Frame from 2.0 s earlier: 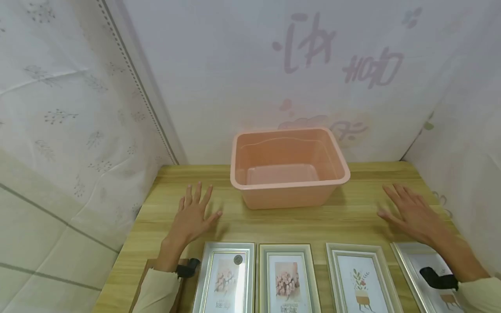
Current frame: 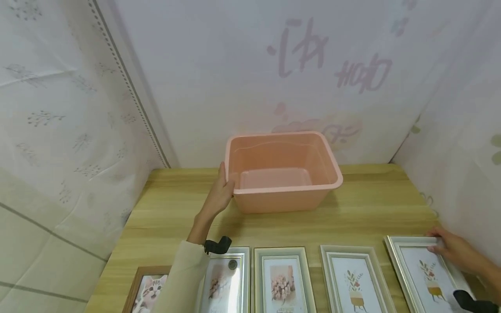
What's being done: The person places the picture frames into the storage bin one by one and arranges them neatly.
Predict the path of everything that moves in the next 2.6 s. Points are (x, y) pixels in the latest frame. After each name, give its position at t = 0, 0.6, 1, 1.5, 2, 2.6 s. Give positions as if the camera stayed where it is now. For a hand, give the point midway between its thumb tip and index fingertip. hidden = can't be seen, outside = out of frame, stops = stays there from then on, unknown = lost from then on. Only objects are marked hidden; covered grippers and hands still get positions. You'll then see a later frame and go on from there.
white picture frame with plant print: (430, 280) (421, 245) (414, 218) (399, 192) (393, 149) (341, 140)
right hand: (426, 245) (430, 204) (430, 187) (419, 160) (440, 119) (376, 121)

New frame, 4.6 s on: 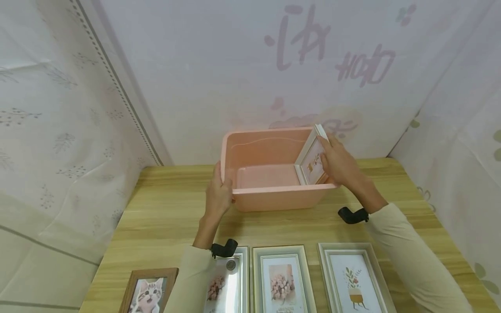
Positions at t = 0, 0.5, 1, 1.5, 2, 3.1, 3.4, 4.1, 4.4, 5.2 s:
cream picture frame with plant print: (355, 285) (355, 285) (355, 285) (355, 285) (355, 285) (355, 285) (355, 287) (359, 270) (359, 256) (347, 219)
right hand: (317, 144) (318, 145) (341, 154) (352, 186) (353, 212) (353, 253) (353, 255) (357, 232) (362, 219) (364, 189)

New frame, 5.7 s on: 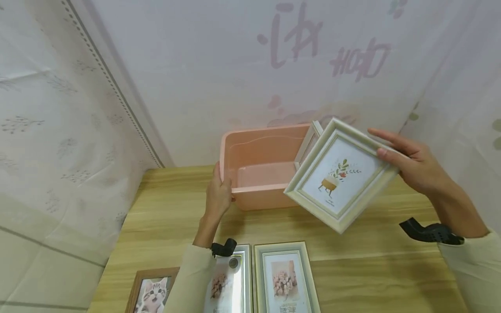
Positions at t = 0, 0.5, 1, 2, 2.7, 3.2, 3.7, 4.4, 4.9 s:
cream picture frame with plant print: (339, 176) (330, 132) (324, 128) (305, 147) (297, 154) (302, 153) (303, 152) stops
right hand: (372, 142) (370, 106) (347, 107) (309, 127) (293, 147) (299, 150) (300, 146) (299, 143) (288, 168)

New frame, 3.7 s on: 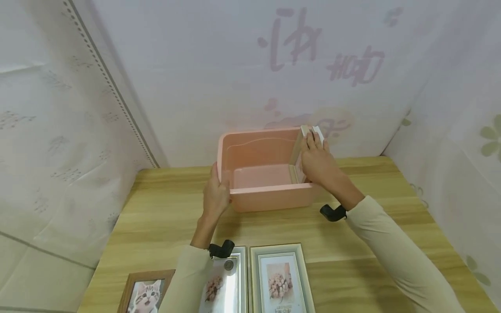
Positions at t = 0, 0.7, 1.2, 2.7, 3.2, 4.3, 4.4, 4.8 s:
gold and blue picture frame with bouquet print: (280, 285) (280, 285) (280, 285) (280, 285) (280, 285) (291, 258) (294, 251) (299, 211)
right hand: (298, 148) (297, 146) (286, 170) (281, 245) (281, 254) (288, 225) (293, 217) (307, 177)

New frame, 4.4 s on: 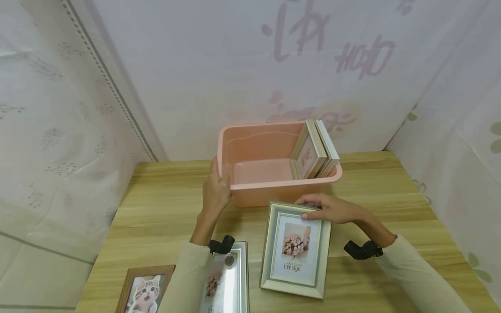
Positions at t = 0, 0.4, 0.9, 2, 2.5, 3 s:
gold and blue picture frame with bouquet print: (296, 250) (302, 210) (303, 175) (298, 136) (292, 146) (290, 150)
right hand: (295, 215) (311, 174) (323, 148) (305, 119) (290, 135) (286, 142)

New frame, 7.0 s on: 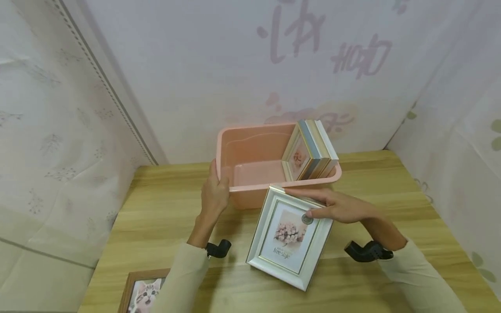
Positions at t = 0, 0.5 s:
shiny silver-white picture frame with bouquet print and round sticker: (289, 237) (307, 197)
right hand: (294, 202) (319, 164)

